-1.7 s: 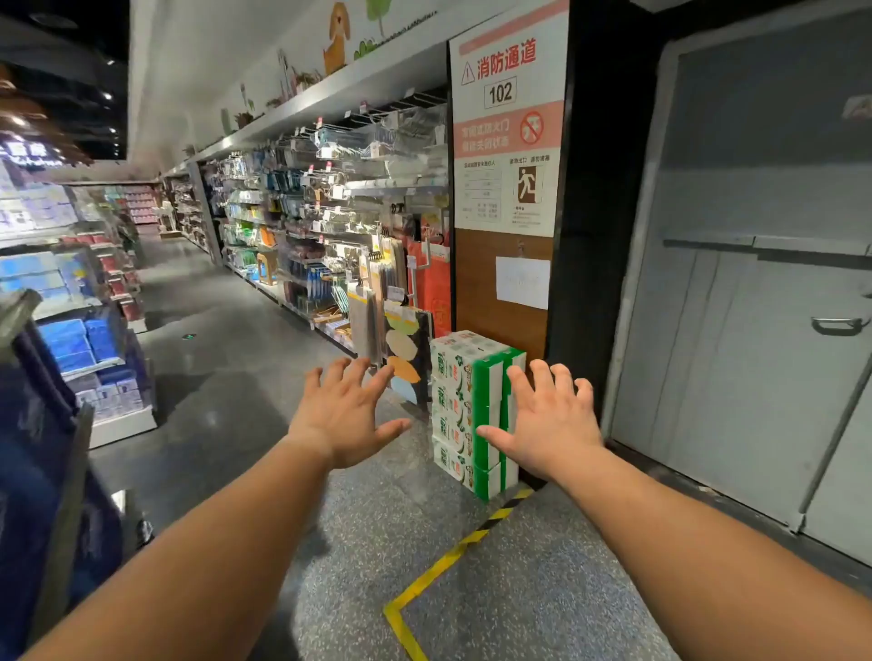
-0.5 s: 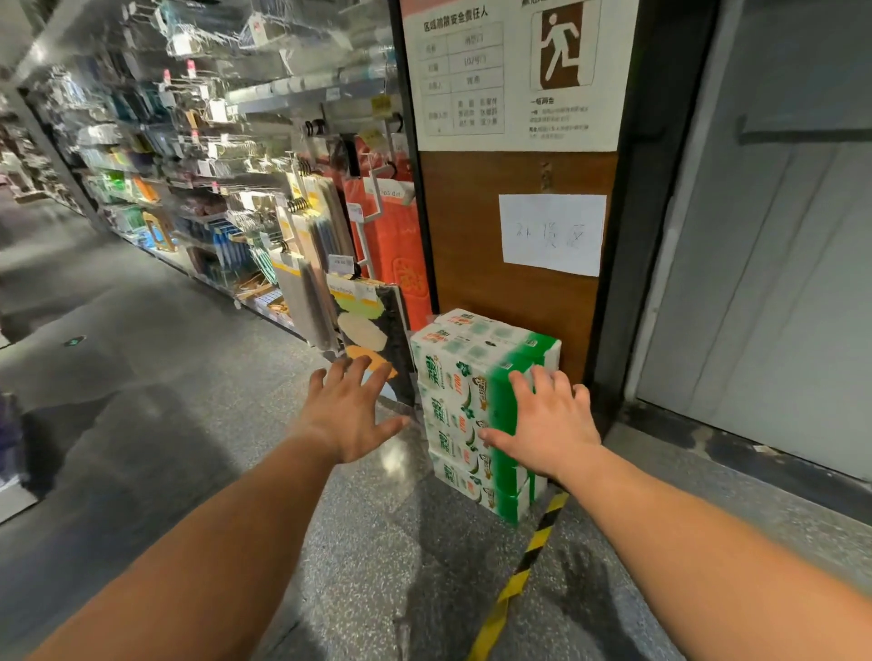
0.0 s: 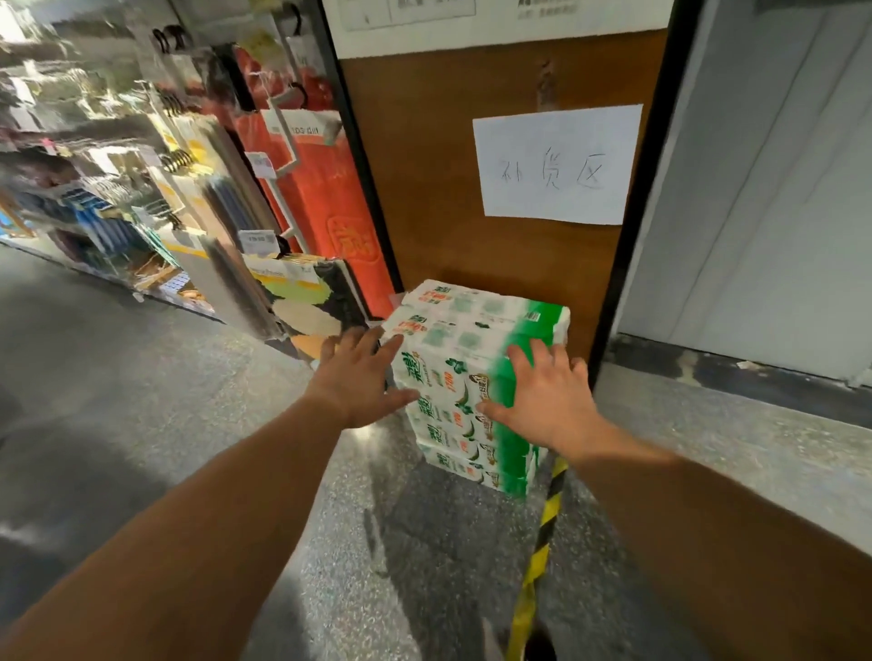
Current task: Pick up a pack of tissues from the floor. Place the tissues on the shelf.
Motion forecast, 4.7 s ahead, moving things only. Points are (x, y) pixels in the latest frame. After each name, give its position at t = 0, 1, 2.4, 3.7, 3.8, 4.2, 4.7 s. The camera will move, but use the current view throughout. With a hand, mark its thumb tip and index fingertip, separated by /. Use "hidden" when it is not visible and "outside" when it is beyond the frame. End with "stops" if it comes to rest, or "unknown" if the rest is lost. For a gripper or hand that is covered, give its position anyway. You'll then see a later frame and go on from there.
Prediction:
white and green tissue pack: (459, 356) (454, 356) (101, 247) outside outside outside hidden
left hand: (418, 387)/(398, 327) (416, 363)/(429, 322) (30, 294)/outside outside outside unknown
right hand: (476, 402)/(512, 345) (471, 382)/(488, 350) (168, 237)/(105, 166) outside outside outside unknown

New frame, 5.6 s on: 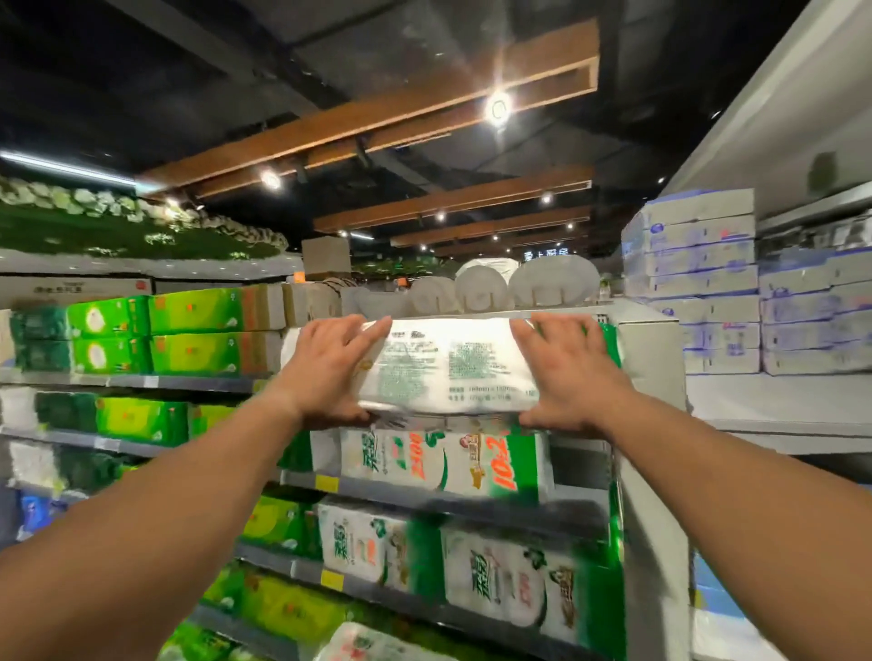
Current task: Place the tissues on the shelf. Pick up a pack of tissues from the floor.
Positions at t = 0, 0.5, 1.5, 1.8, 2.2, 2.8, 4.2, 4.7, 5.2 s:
white and green tissue pack: (450, 368) (475, 316) (518, 331) (520, 329) (504, 325) (450, 325) hidden hidden hidden
left hand: (388, 416)/(383, 315) (431, 347)/(432, 285) (485, 337)/(486, 306) (487, 333)/(489, 294) (485, 327)/(480, 285) (481, 354)/(486, 305) unknown
right hand: (513, 414)/(514, 313) (517, 346)/(517, 279) (558, 326)/(557, 294) (553, 330)/(557, 292) (526, 327)/(535, 291) (492, 359)/(526, 316) unknown

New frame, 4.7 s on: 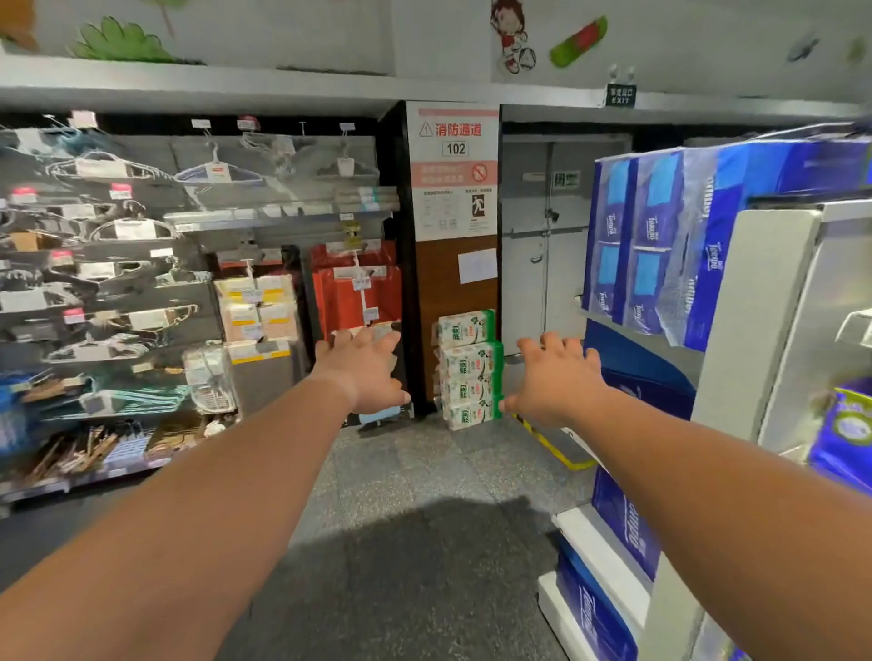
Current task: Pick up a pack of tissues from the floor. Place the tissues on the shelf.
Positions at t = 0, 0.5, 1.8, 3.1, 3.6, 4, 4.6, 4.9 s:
white and green tissue pack: (466, 328) (466, 328) (466, 328) (465, 323) (466, 331) (466, 329) (434, 298) (414, 289)
left hand: (410, 392)/(396, 329) (415, 330)/(405, 296) (457, 285)/(452, 272) (461, 317)/(451, 307) (461, 327)/(454, 313) (460, 323)/(454, 311) (440, 294)/(425, 279) (431, 284)/(409, 268)
right hand: (497, 399)/(521, 342) (462, 334)/(479, 302) (480, 286)/(488, 274) (473, 312)/(470, 302) (480, 321)/(472, 309) (479, 318)/(471, 308) (451, 288)/(436, 276) (432, 278)/(413, 264)

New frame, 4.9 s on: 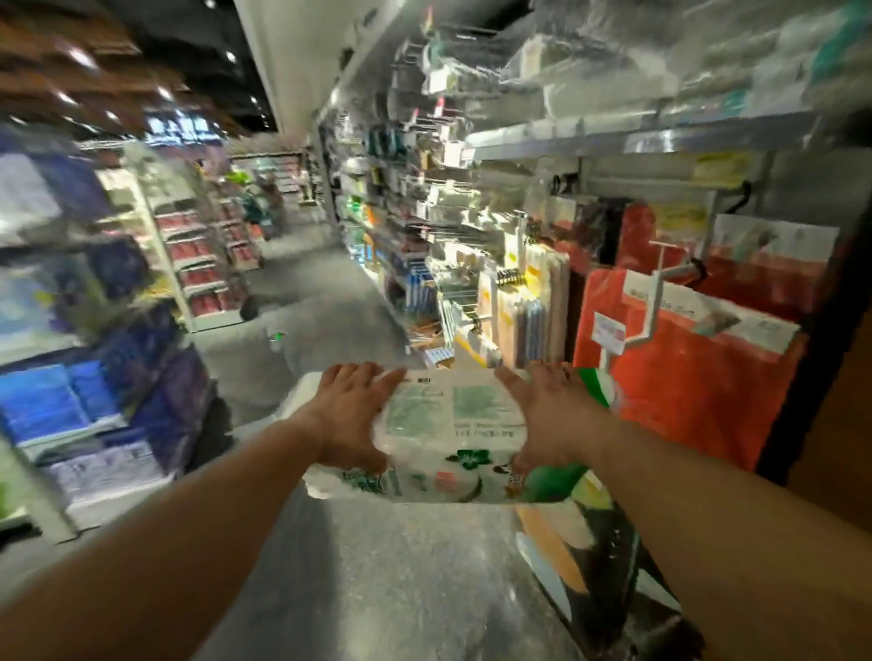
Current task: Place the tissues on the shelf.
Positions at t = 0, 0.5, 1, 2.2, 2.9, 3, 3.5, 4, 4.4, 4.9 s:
white and green tissue pack: (450, 433) (65, 391) outside outside outside outside outside outside outside outside
left hand: (389, 464)/(403, 361) outside outside outside outside outside outside outside outside outside
right hand: (503, 462)/(498, 359) (142, 403)/(118, 309) outside outside outside outside outside outside outside outside

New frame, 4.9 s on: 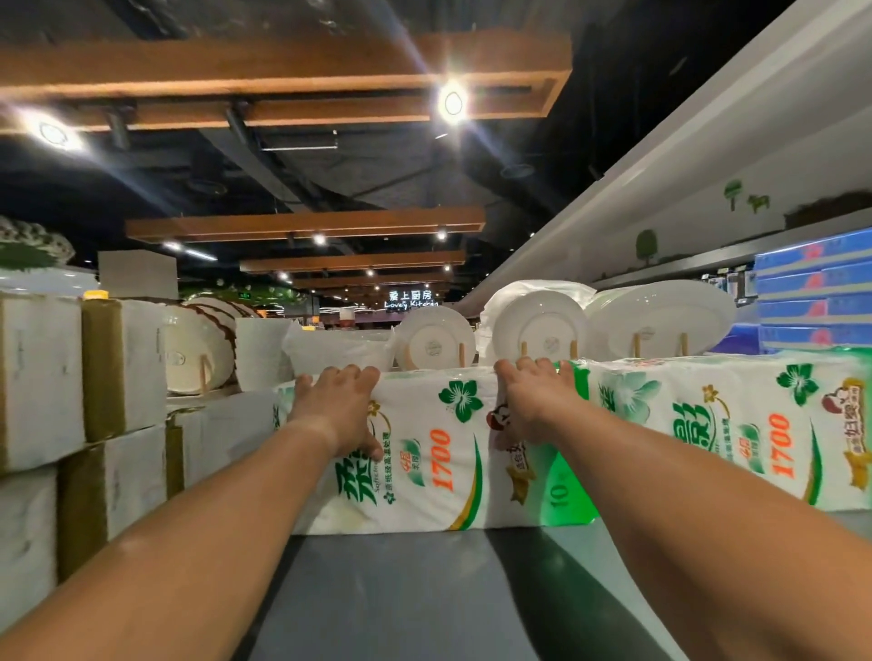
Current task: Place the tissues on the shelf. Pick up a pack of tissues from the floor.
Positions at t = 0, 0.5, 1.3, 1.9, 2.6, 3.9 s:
white and green tissue pack: (436, 450) (423, 456) (504, 575) hidden hidden hidden
left hand: (383, 455)/(374, 374) (420, 451)/(409, 356) outside unknown

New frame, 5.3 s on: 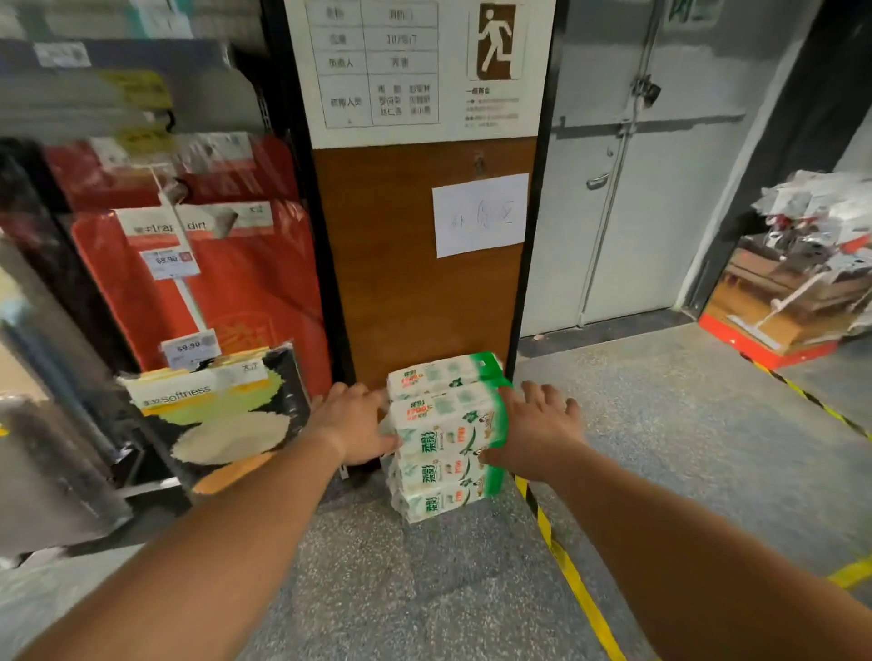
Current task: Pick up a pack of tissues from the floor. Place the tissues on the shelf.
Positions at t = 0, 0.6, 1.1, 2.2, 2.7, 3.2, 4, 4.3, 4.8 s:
white and green tissue pack: (447, 418) (447, 418) (452, 417) (438, 414) (358, 394) (168, 534) hidden hidden hidden
left hand: (405, 437)/(387, 392) (434, 377)/(409, 343) (440, 407)/(416, 368) (424, 409)/(407, 369) (361, 395)/(312, 359) (209, 564)/(43, 527) unknown
right hand: (478, 450)/(502, 382) (480, 377)/(485, 336) (472, 400)/(466, 364) (466, 393)/(447, 358) (398, 365)/(363, 330) (260, 442)/(161, 403) unknown

